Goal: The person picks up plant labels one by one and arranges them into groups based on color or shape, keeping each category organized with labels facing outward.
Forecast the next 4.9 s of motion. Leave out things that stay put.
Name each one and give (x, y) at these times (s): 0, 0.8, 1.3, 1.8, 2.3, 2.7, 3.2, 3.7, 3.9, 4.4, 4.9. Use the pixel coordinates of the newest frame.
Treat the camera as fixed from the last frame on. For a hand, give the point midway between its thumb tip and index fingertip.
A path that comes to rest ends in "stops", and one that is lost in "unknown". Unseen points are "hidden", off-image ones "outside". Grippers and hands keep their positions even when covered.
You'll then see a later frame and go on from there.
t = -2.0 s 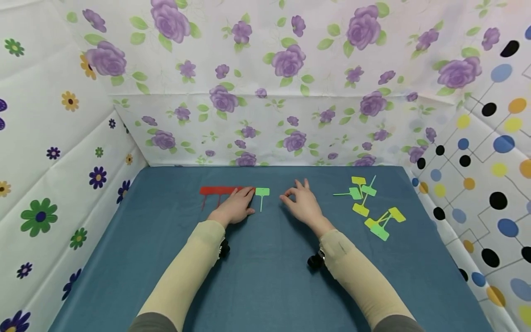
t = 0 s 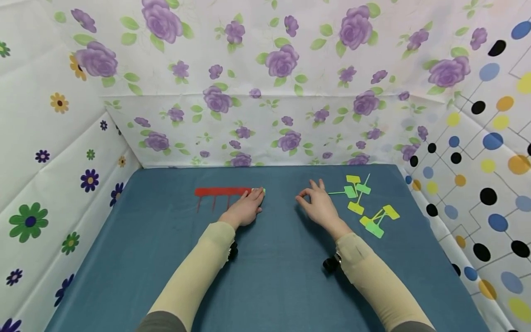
right hand: (293, 198) (298, 200) (333, 198) (346, 188) (345, 187) (345, 189) (348, 189) stops

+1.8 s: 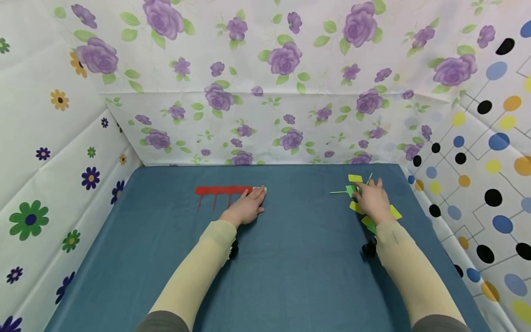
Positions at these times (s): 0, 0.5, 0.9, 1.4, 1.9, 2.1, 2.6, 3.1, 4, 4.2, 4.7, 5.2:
green plant label: (350, 191) (350, 191) (350, 191) (350, 190) (350, 189) (351, 189) (351, 189) (350, 189) (319, 188) (307, 190) (285, 192) (274, 193)
right hand: (348, 187) (347, 186) (347, 188) (350, 188) (350, 195) (351, 195) (351, 195) (351, 191) (320, 187) (308, 187) (283, 187) (270, 187)

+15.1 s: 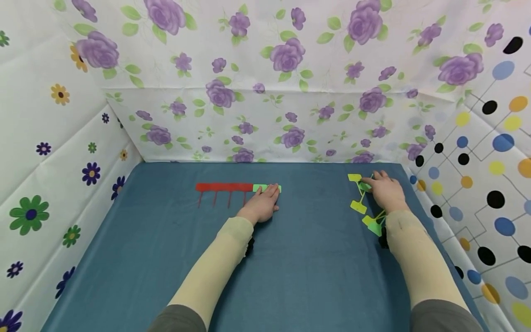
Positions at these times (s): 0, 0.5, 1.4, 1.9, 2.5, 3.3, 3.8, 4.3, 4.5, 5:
green plant label: (366, 186) (365, 186) (366, 186) (370, 191) (370, 190) (378, 192) (322, 190) (294, 191) (291, 191) (288, 190)
right hand: (360, 185) (360, 185) (362, 182) (368, 188) (363, 187) (367, 188) (322, 182) (297, 186) (293, 185) (291, 185)

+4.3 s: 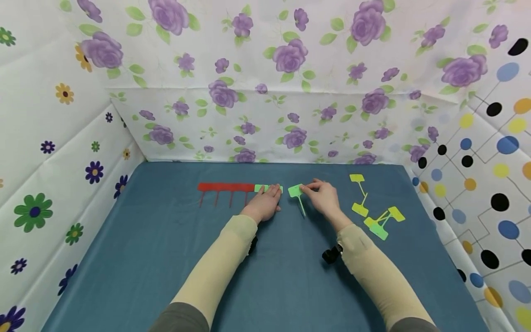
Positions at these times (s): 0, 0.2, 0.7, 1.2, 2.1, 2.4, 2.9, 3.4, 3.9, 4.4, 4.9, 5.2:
right hand: (299, 186) (295, 186) (293, 186) (293, 188) (293, 188) (294, 188) (295, 183) (295, 182) (300, 180) (310, 184) (318, 188) (321, 196)

